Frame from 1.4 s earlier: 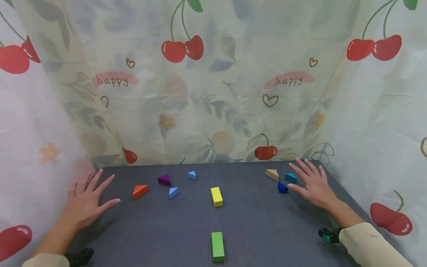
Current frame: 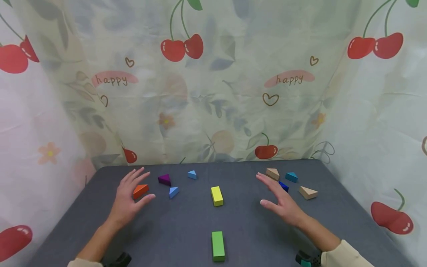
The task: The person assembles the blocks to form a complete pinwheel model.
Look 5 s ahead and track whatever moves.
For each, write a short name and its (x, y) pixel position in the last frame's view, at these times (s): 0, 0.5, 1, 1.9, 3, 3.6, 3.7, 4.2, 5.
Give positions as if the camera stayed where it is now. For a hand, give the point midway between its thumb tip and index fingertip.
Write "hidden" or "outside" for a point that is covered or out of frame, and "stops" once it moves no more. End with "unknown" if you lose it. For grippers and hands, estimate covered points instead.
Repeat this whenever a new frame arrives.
green rectangular block: (218, 246) (218, 246) (218, 246) (218, 246) (218, 246) (220, 237) (220, 234) (225, 227) (224, 226)
yellow rectangular block: (217, 196) (217, 196) (217, 196) (217, 196) (217, 196) (216, 197) (216, 197) (215, 200) (216, 208)
left hand: (154, 182) (166, 185) (184, 188) (208, 193) (216, 191) (216, 193) (216, 192) (215, 196) (215, 203)
right hand: (258, 186) (246, 199) (234, 211) (220, 231) (219, 238) (220, 231) (221, 228) (226, 220) (226, 220)

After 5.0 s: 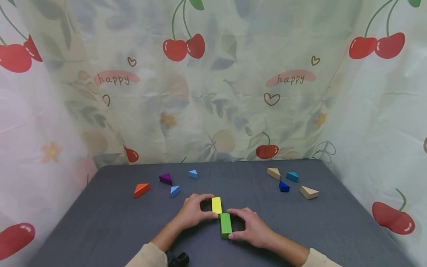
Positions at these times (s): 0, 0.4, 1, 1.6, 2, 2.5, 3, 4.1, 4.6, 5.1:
left hand: (217, 202) (216, 201) (217, 201) (217, 201) (217, 201) (217, 201) (217, 201) (221, 213) stops

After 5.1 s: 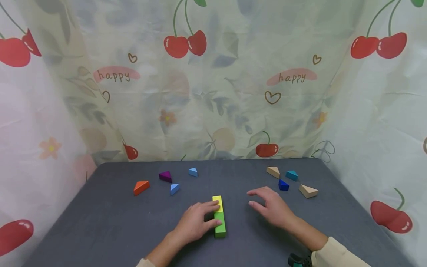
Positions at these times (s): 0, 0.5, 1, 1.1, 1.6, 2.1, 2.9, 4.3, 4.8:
dark blue triangular block: (284, 185) (284, 185) (284, 185) (284, 185) (284, 185) (284, 185) (279, 182) (245, 178) (233, 182)
right hand: (247, 196) (262, 182) (271, 181) (272, 181) (277, 181) (278, 181) (273, 178) (241, 176) (231, 180)

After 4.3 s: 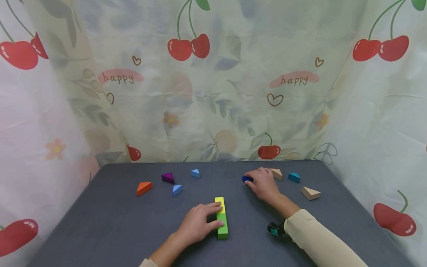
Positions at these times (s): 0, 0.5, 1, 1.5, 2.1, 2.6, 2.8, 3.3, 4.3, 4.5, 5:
dark blue triangular block: (248, 179) (236, 183) (232, 186) (230, 189) (228, 191) (225, 192) (224, 193) (221, 193) (217, 194) stops
right hand: (244, 177) (234, 182) (229, 185) (227, 187) (225, 188) (224, 189) (223, 190) (222, 190) (221, 193) (221, 193) (225, 191)

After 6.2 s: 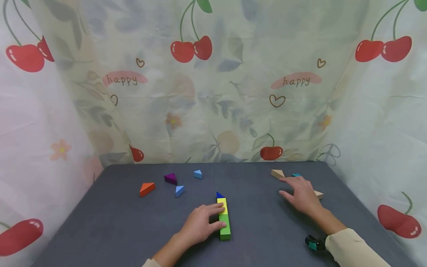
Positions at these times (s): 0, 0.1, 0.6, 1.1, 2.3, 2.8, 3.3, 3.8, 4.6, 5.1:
natural wood triangular block: (319, 195) (319, 195) (319, 195) (319, 195) (310, 193) (302, 191) (289, 189) (275, 185) (249, 181) (237, 184)
right hand: (277, 183) (281, 184) (294, 186) (303, 188) (308, 192) (300, 189) (288, 187) (275, 184) (250, 179) (237, 183)

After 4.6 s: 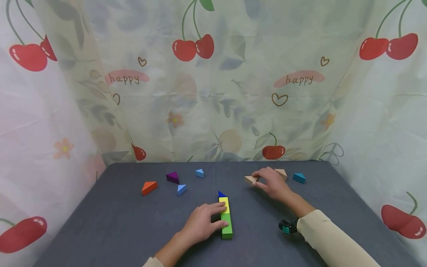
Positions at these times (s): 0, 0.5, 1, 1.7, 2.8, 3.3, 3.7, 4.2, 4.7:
natural wood triangular block: (252, 180) (239, 183) (229, 190) (227, 191) stops
right hand: (252, 179) (239, 182) (231, 187) (228, 188) (226, 189) (227, 190) (228, 188) (234, 179) (244, 169)

